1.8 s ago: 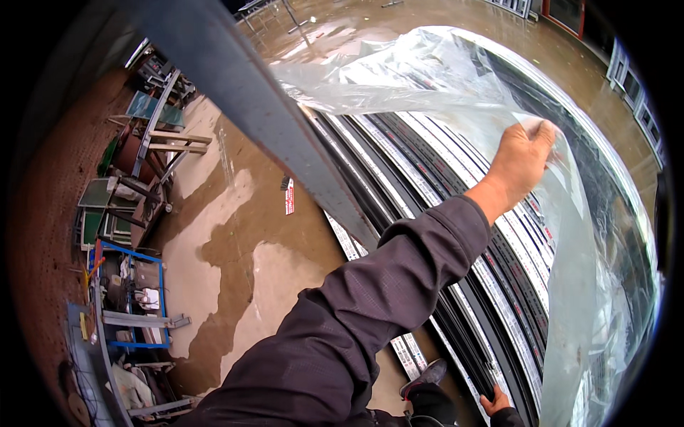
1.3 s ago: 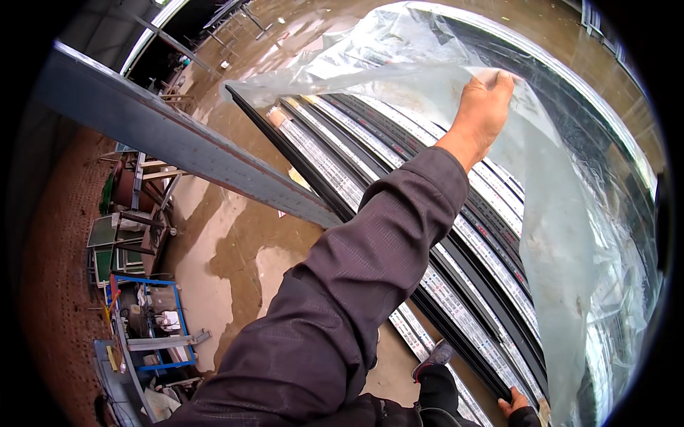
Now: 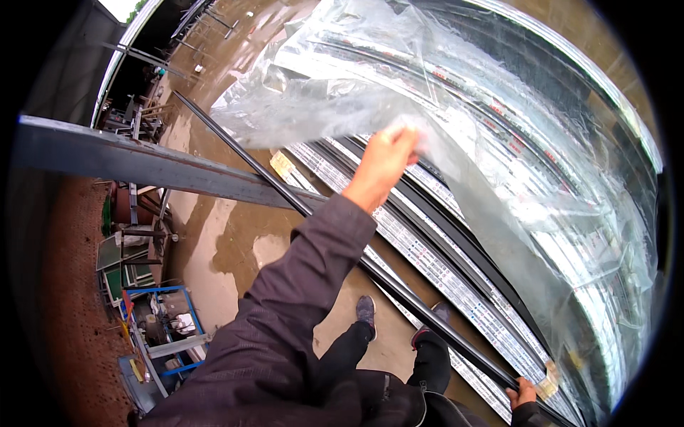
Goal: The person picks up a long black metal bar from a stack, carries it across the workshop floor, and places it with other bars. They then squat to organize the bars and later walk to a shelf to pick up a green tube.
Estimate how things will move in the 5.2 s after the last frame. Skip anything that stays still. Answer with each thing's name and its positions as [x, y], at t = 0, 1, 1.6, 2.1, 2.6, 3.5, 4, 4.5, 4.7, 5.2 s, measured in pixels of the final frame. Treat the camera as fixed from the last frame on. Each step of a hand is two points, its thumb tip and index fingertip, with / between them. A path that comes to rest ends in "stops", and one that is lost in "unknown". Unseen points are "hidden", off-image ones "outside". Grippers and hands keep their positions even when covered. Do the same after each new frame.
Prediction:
clear plastic sheet: [481, 139] [381, 82] stops
long black metal bars: [422, 313] [261, 149] [199, 102] [193, 92] [209, 100] [163, 104] [171, 80] [159, 77] [156, 75] [144, 87]
left hand: [415, 132]/[425, 135] [221, 277]/[235, 279] [164, 166]/[183, 163] [172, 95]/[186, 95] [180, 101]/[191, 113] [140, 81]/[143, 81] [140, 79]/[146, 76] [138, 83]/[145, 81] [139, 88]/[148, 86] [135, 89]/[141, 88]
right hand: [510, 392]/[519, 383] [285, 209]/[306, 212] [210, 132]/[228, 135] [220, 125]/[230, 135] [274, 216]/[287, 221] [203, 128]/[190, 102] [221, 116]/[224, 106] [187, 97]/[189, 91] [172, 90]/[173, 85] [148, 92]/[147, 89]

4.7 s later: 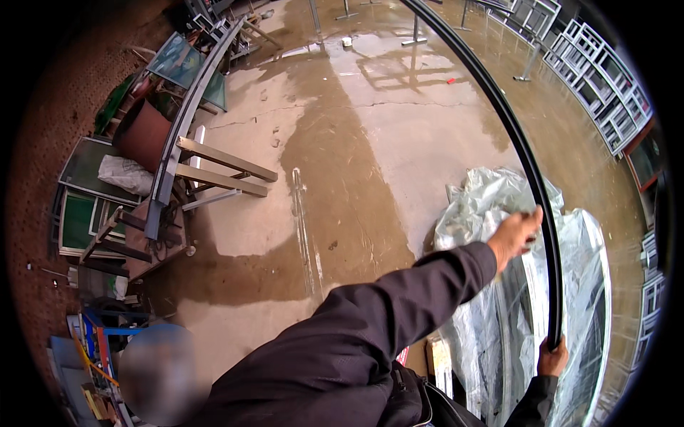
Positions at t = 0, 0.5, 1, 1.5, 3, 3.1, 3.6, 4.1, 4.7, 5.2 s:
long black metal bars: [543, 203] [444, 96] [363, 54] [325, 36] [297, 6] [297, 6] [303, 4] [301, 0] outside outside
left hand: [540, 208]/[539, 225] [456, 92]/[463, 112] [361, 40]/[365, 46] [315, 19]/[317, 23] outside/[296, 4] outside/[295, 3] [273, 16]/[273, 19] [269, 29]/[269, 31] [265, 10]/[266, 11] [266, 11]/[266, 12]
right hand: [549, 339]/[556, 340] [469, 151]/[481, 153] [427, 171]/[438, 172] [371, 116]/[387, 125] [300, 20]/[302, 20] [300, 18]/[302, 18] [301, 8]/[303, 9] [299, 4]/[301, 5] outside outside

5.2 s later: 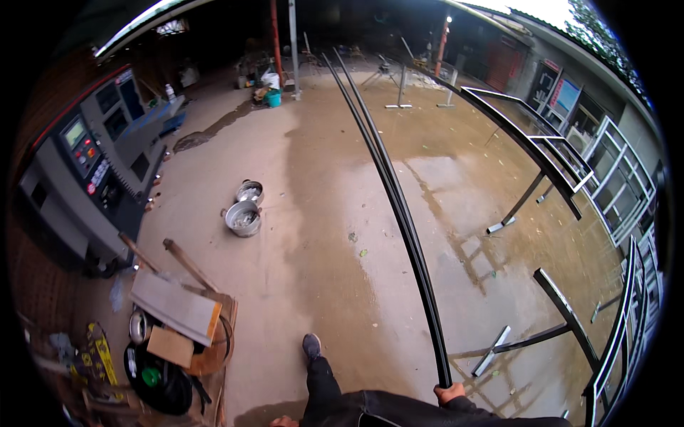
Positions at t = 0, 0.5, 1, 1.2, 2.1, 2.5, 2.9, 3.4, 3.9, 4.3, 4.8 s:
long black metal bars: [419, 272] [380, 181] [363, 124] [356, 113] [341, 87] [342, 76] [341, 64] [352, 53] [361, 47] [367, 40] [378, 36]
left hand: [288, 412]/[291, 415] [250, 251]/[252, 255] [251, 211]/[251, 214] [252, 191]/[252, 195] [268, 113]/[267, 116] [279, 102]/[278, 104] [296, 78]/[295, 80] [308, 73]/[307, 75] [322, 66]/[322, 68] [334, 59]/[333, 61] [342, 55]/[341, 57]
right hand: [437, 388]/[440, 394] [385, 282]/[390, 291] [360, 182]/[363, 186] [354, 158]/[355, 161] [339, 101]/[341, 103] [337, 83]/[339, 84] [333, 68]/[336, 72] [344, 56]/[345, 57] [351, 49]/[352, 50] [357, 42]/[357, 43] [368, 39]/[368, 39]

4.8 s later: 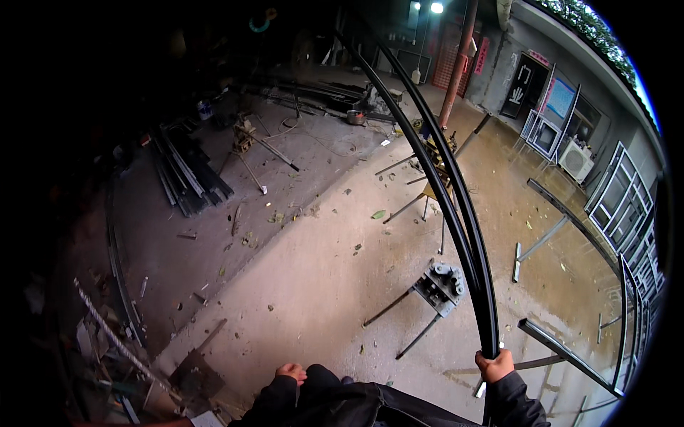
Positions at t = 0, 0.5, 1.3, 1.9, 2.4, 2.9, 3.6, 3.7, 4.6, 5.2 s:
long black metal bars: [470, 246] [417, 168] [376, 117] [364, 102] [370, 97] [370, 94] [357, 93] stops
left hand: [299, 365]/[300, 367] [299, 258]/[299, 263] [362, 130]/[366, 138] [361, 101]/[363, 108] [370, 98]/[371, 101] [365, 97]/[365, 99] [353, 93]/[353, 94] stops
right hand: [479, 355]/[484, 365] [423, 244]/[429, 253] [373, 140]/[377, 142] [358, 106]/[362, 111] [368, 99]/[375, 100] [372, 95]/[376, 93] [361, 97]/[362, 97] [359, 100]/[361, 100] stops

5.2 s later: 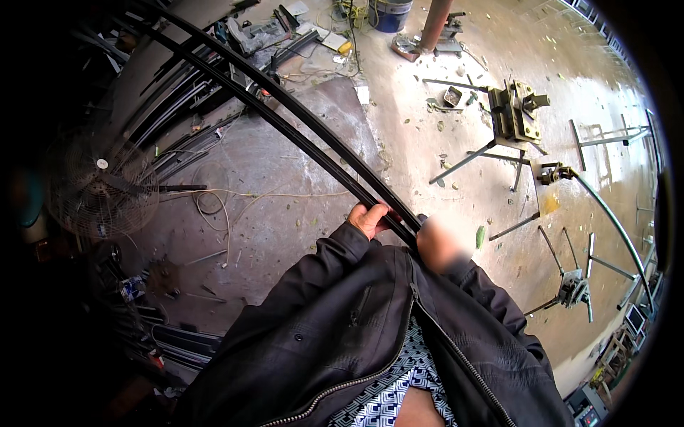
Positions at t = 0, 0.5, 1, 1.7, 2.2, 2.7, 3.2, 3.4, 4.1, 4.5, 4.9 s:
long black metal bars: [374, 194] [374, 193] [372, 195] [371, 200] [360, 169] [353, 123] [342, 120] [349, 131] [339, 137] [311, 118] [275, 89]
left hand: [384, 206]/[388, 206] [385, 205]/[388, 200] [383, 209]/[388, 201] [386, 210]/[393, 205] [392, 185]/[400, 196] [386, 145]/[393, 144] [418, 177]/[424, 190] [402, 163]/[412, 180] [354, 139]/[362, 150] [323, 111]/[334, 121] [276, 74]/[286, 82]
right hand: [424, 232]/[427, 233] [418, 238]/[426, 235] [418, 240]/[425, 234] [413, 247]/[420, 240] [430, 262]/[438, 240] [454, 259]/[456, 252] [430, 227]/[437, 221] [445, 233]/[453, 223] [484, 268]/[493, 259] [437, 198]/[446, 189] [380, 140]/[390, 134]

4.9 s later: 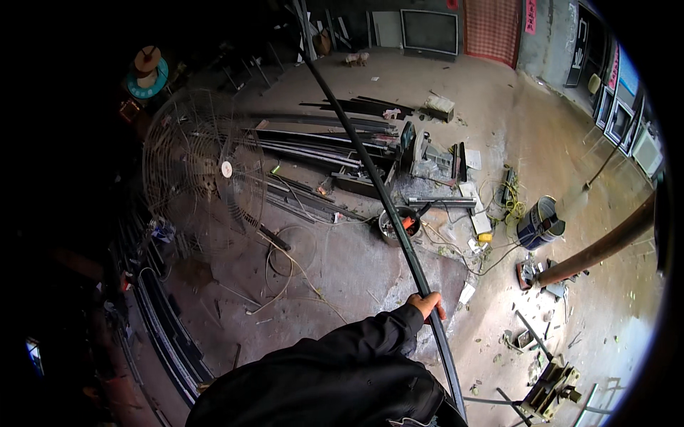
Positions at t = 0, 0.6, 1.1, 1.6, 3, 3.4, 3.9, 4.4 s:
long black metal bars: [425, 294] [389, 201] [372, 163] [351, 119] [308, 130] [309, 129] [318, 118] [340, 145]
left hand: [439, 296]/[440, 311] [395, 191]/[395, 201] [367, 134]/[368, 143] [346, 97]/[348, 105] [304, 112]/[304, 119] [306, 112]/[306, 118] [305, 105]/[317, 108] [348, 144]/[354, 156]
right hand: [452, 391]/[461, 390] [443, 361]/[448, 368] [443, 366]/[445, 371] [439, 281]/[448, 286] [390, 252]/[396, 247] [384, 245]/[395, 246] [368, 188]/[380, 193] [343, 151]/[353, 148]

